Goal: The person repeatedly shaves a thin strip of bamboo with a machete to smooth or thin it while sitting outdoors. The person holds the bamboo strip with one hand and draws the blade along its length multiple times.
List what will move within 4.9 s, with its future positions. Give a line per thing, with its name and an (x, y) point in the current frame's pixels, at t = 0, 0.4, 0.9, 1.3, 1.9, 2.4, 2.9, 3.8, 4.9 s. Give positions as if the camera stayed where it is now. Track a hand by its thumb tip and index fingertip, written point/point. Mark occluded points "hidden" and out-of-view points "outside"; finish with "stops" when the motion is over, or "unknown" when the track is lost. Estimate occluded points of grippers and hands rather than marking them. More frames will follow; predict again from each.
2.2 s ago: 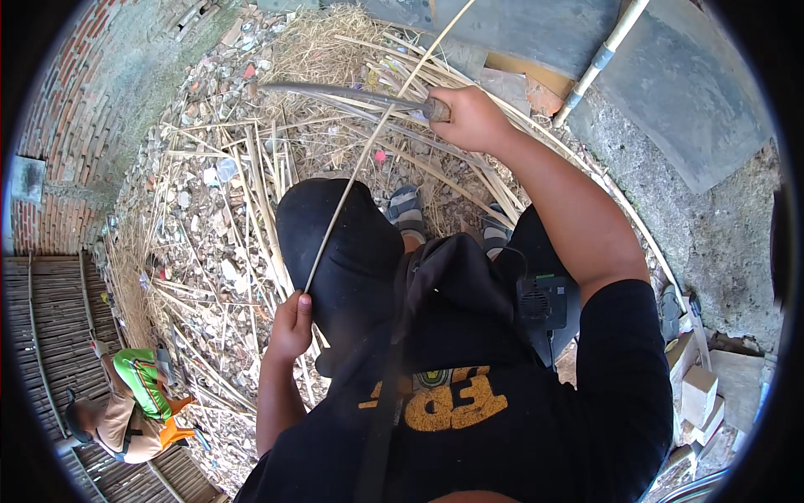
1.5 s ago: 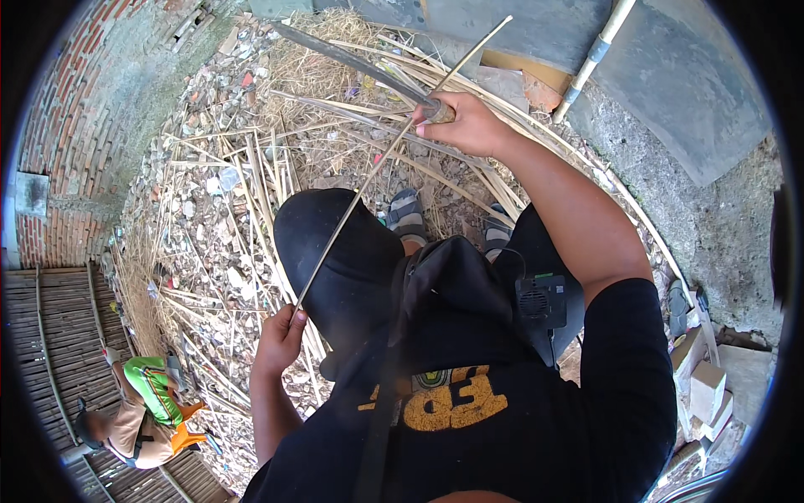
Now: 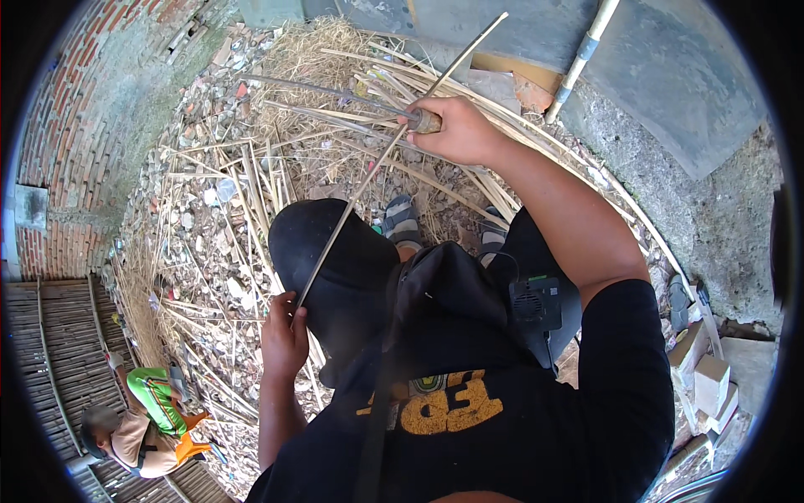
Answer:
machete with wooden handle: (354, 98) (346, 146) (354, 155) (343, 176) (351, 127) (345, 169) (369, 92) (404, 46) (396, 73)
long thin bamboo strip: (387, 152) (373, 155) (374, 159) (375, 153) (356, 148) (365, 147) (361, 142) (354, 141) (369, 178)
left hand: (299, 308)/(292, 296) (294, 310)/(300, 319) (309, 308)/(303, 320) (298, 304)/(300, 323) (299, 302)/(300, 323) (298, 301)/(301, 322) (295, 305)/(301, 326) (287, 314)/(300, 333) (299, 325)/(289, 318)
right hand: (411, 140)/(406, 119) (419, 153)/(413, 130) (427, 154)/(424, 137) (420, 163)/(417, 148) (423, 143)/(420, 130) (419, 160)/(415, 146) (431, 130)/(433, 107) (411, 115)/(410, 104) (415, 130)/(414, 120)

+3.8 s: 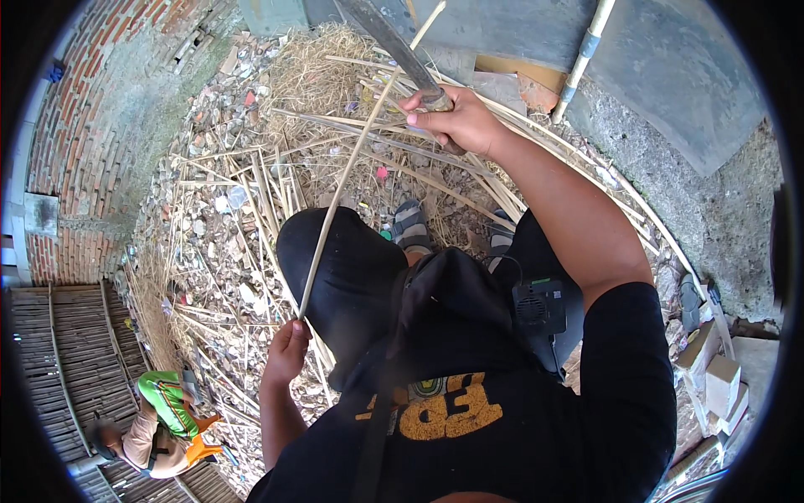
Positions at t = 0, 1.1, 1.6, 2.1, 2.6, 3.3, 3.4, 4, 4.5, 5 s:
machete with wooden handle: (400, 53) (393, 79) (383, 65) (348, 193) (355, 181) (370, 141) (373, 112) (347, 183) (345, 144) (335, 166)
long thin bamboo strip: (357, 148) (372, 185) (371, 172) (354, 157) (373, 150) (367, 156) (371, 156) (362, 171) (368, 159) (366, 160)
left hand: (296, 320)/(309, 339) (307, 331)/(297, 324) (310, 316)/(305, 311) (310, 310)/(318, 321) (318, 295)/(321, 312) (319, 295)/(322, 312) (317, 295)/(321, 313) (308, 312)/(317, 324) stops
right hand: (410, 122)/(409, 111) (414, 137)/(414, 126) (412, 130)/(412, 119) (419, 183)/(410, 167) (418, 175)/(417, 160) (430, 155)/(425, 143) (436, 135)/(433, 122) (424, 174)/(411, 158) (414, 160)/(408, 142) (411, 167)/(406, 151)

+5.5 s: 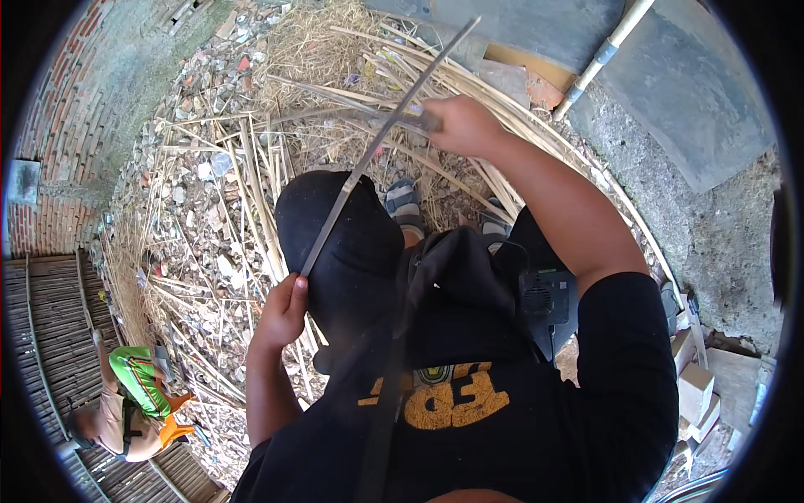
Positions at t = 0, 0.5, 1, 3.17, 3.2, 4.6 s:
machete with wooden handle: (364, 116) (363, 113) (358, 144) (374, 121) (379, 125) (380, 96)
long thin bamboo strip: (378, 138) (351, 131) (361, 136) (340, 211) (339, 213) (341, 200)
left hand: (303, 281)/(303, 303) (296, 293)/(299, 302) (292, 285)/(290, 296) (302, 272)/(292, 285) stops
right hand: (436, 135)/(430, 118) (439, 128)/(438, 112) (437, 151)/(429, 135) (444, 145)/(436, 129) (448, 141)/(441, 126) (449, 126)/(443, 108)

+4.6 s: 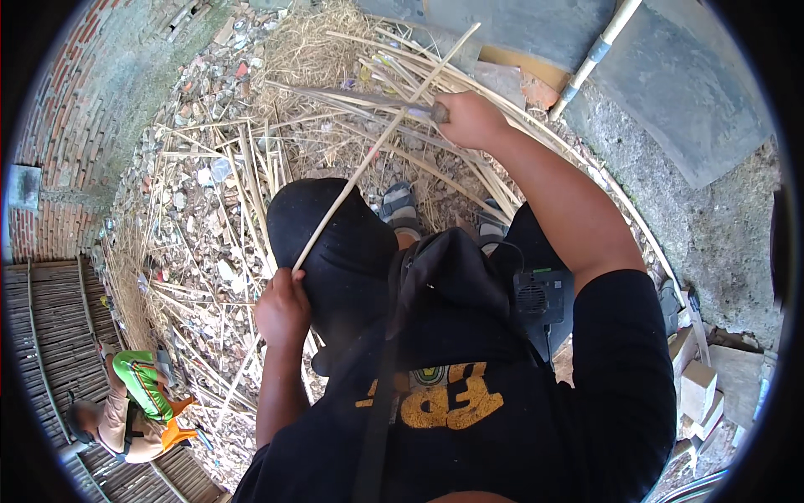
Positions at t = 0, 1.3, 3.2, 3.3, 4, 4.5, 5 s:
machete with wooden handle: (373, 99) (378, 110) (420, 93) stops
long thin bamboo strip: (337, 202) (335, 199) (302, 250) stops
left hand: (297, 270)/(289, 282) (295, 270)/(288, 284) (305, 249)/(303, 261) stops
right hand: (442, 127)/(435, 109) (450, 130)/(441, 117) (479, 125)/(482, 116) stops

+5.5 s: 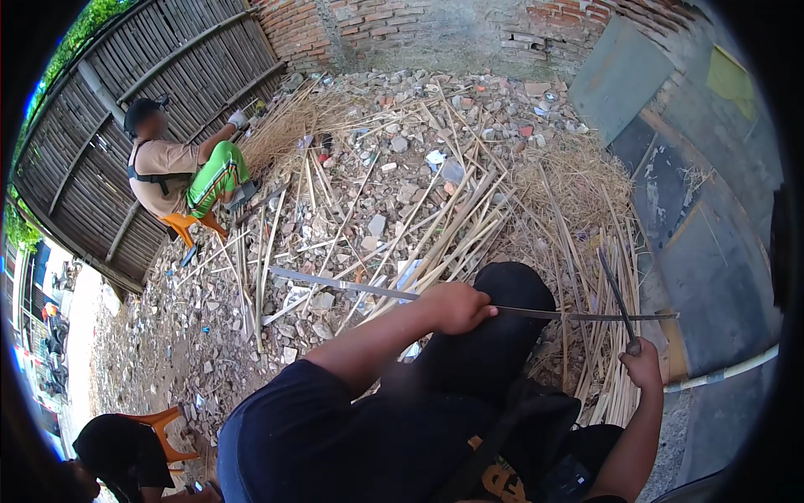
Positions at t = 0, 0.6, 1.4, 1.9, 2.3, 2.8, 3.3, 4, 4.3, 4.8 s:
machete with wooden handle: (621, 303) (620, 305) (620, 303) (623, 305) (623, 305) (621, 305) (612, 305) (606, 299) (591, 294) (566, 291)
long thin bamboo strip: (490, 309) (489, 309) (488, 308) (483, 308) (484, 308) (491, 307) (521, 311) (527, 300) (533, 300) (524, 303)
left hand: (495, 310)/(474, 312) (494, 310)/(475, 312) (495, 310)/(474, 312) (496, 309)/(477, 312) (496, 310)/(479, 312) (497, 309)/(478, 310) (481, 309)/(461, 308) (466, 308)/(450, 307) (470, 307)/(449, 311) (457, 318)/(440, 318)
right hand: (623, 355)/(630, 353) (623, 356)/(630, 354) (621, 357)/(629, 354) (625, 356)/(632, 354) (625, 358)/(631, 355) (623, 363)/(630, 358) (617, 357)/(624, 349) (611, 350)/(619, 344) (602, 345)/(610, 338) (592, 340)/(600, 328)

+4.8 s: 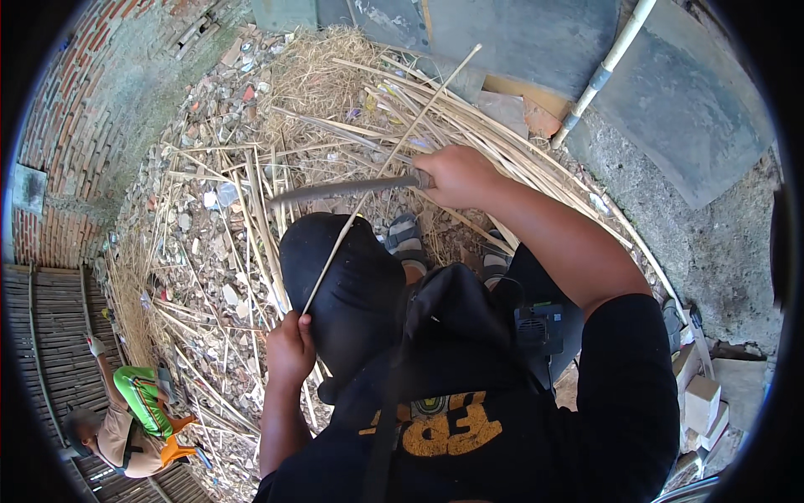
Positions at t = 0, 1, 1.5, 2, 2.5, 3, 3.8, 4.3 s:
machete with wooden handle: (359, 186) (378, 157) (381, 163) (387, 165) (369, 182) (355, 174) (368, 152) (352, 174)
long thin bamboo strip: (342, 236) (340, 244) (341, 250) (336, 256) (344, 240) stops
right hand: (433, 189)/(429, 171) (444, 177)/(440, 161) (446, 180)/(445, 163) (447, 181)/(449, 164) (447, 185)/(442, 171) (430, 187)/(424, 170) (434, 177)/(430, 161) (429, 182)/(424, 173)

